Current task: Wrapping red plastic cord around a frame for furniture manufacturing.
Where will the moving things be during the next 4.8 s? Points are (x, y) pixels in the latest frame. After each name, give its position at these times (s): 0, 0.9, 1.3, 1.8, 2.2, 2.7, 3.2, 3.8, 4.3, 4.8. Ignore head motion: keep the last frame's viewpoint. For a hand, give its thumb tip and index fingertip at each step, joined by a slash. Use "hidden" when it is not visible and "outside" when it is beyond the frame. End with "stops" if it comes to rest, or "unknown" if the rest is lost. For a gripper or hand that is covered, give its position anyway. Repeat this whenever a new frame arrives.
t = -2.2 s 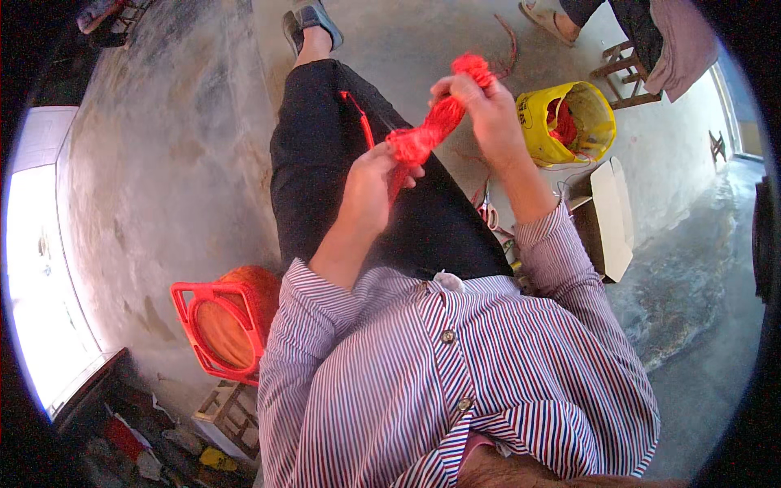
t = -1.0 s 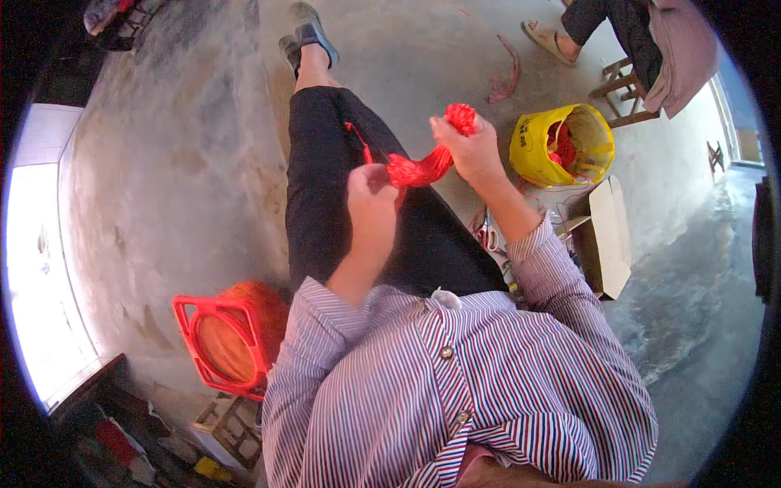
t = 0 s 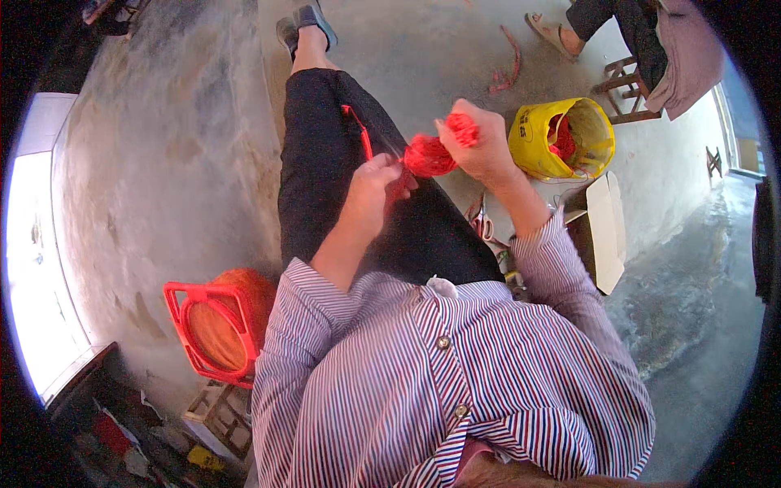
bundle of red plastic cord: (439, 146) (572, 205) (459, 187) (428, 204) (382, 167) (374, 169) (599, 198) (463, 188) (475, 194) (403, 154)
black metal frame partly wrapped in red cord: (378, 149) (363, 163) (382, 156) (382, 156) (382, 156) (382, 156) (385, 156) (381, 122) (373, 110) (373, 110)
left hand: (394, 167)/(408, 164) (369, 175)/(387, 176) (346, 236)/(307, 171) (434, 201)/(418, 166) (380, 153)/(369, 124) (379, 176)/(377, 161) (407, 193)/(400, 187) (402, 179)/(395, 166) (392, 148)/(394, 135) (371, 133)/(363, 141)
right hand: (446, 123)/(458, 128) (601, 191)/(595, 204) (453, 181)/(446, 164) (432, 178)/(428, 183) (414, 161)/(398, 178) (400, 176)/(399, 160) (621, 164)/(617, 161) (443, 184)/(441, 172) (476, 192)/(457, 176) (398, 167)/(399, 140)

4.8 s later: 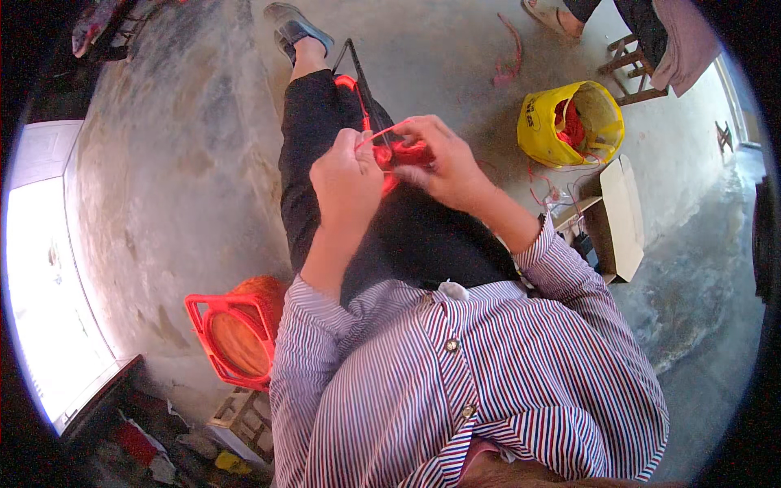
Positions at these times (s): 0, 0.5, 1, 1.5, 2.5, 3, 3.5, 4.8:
bundle of red plastic cord: (405, 154) (587, 164) (506, 201) (332, 152) (586, 363) (395, 159) (423, 135) (363, 150)
left hand: (371, 135)/(364, 144) (380, 133)/(388, 162) (437, 192)/(421, 177) (347, 156)/(354, 141) (417, 169)/(397, 157) (373, 148)/(378, 153) (372, 126)/(376, 145) (365, 159)/(369, 143)
right hand: (402, 167)/(400, 140) (603, 137)/(595, 146) (521, 179)/(500, 195) (411, 142)/(406, 130) (615, 359)/(584, 347) (411, 163)/(404, 152) (440, 120)/(432, 112) (397, 166)/(392, 138)

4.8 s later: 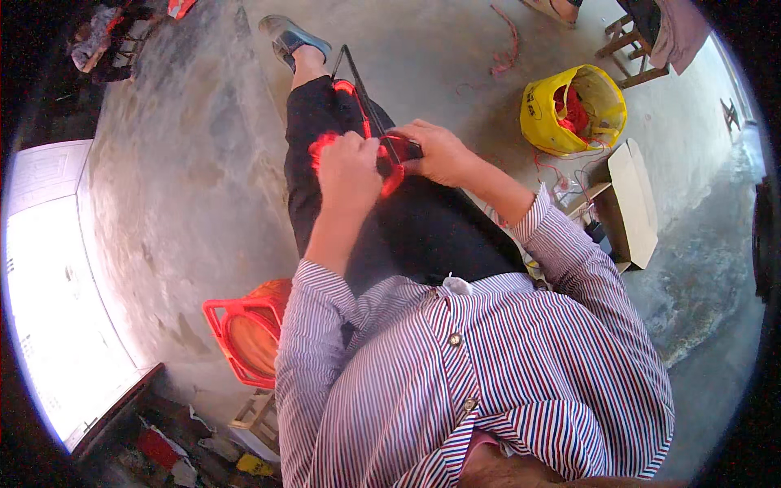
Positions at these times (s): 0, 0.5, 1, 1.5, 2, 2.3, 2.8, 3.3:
bundle of red plastic cord: (366, 150) (397, 152) (488, 251) (450, 185) (386, 153) (414, 126) (569, 177) (412, 171)
black metal frame partly wrapped in red cord: (370, 117) (370, 117) (376, 121) (368, 115) (368, 115) (369, 118) (373, 122) (351, 102)
left hand: (368, 159)/(372, 143) (382, 158)/(375, 146) (414, 173)/(402, 167) (378, 137)/(383, 133) (359, 137)/(359, 152) (372, 145)/(375, 150) (370, 143)/(390, 167) (414, 163)/(413, 145)
right hand: (401, 164)/(394, 137) (414, 155)/(408, 142) (542, 236)/(519, 204) (466, 179)/(462, 154) (392, 168)/(386, 144) (428, 115)/(422, 107) (576, 140)/(553, 143) (458, 137)/(417, 158)

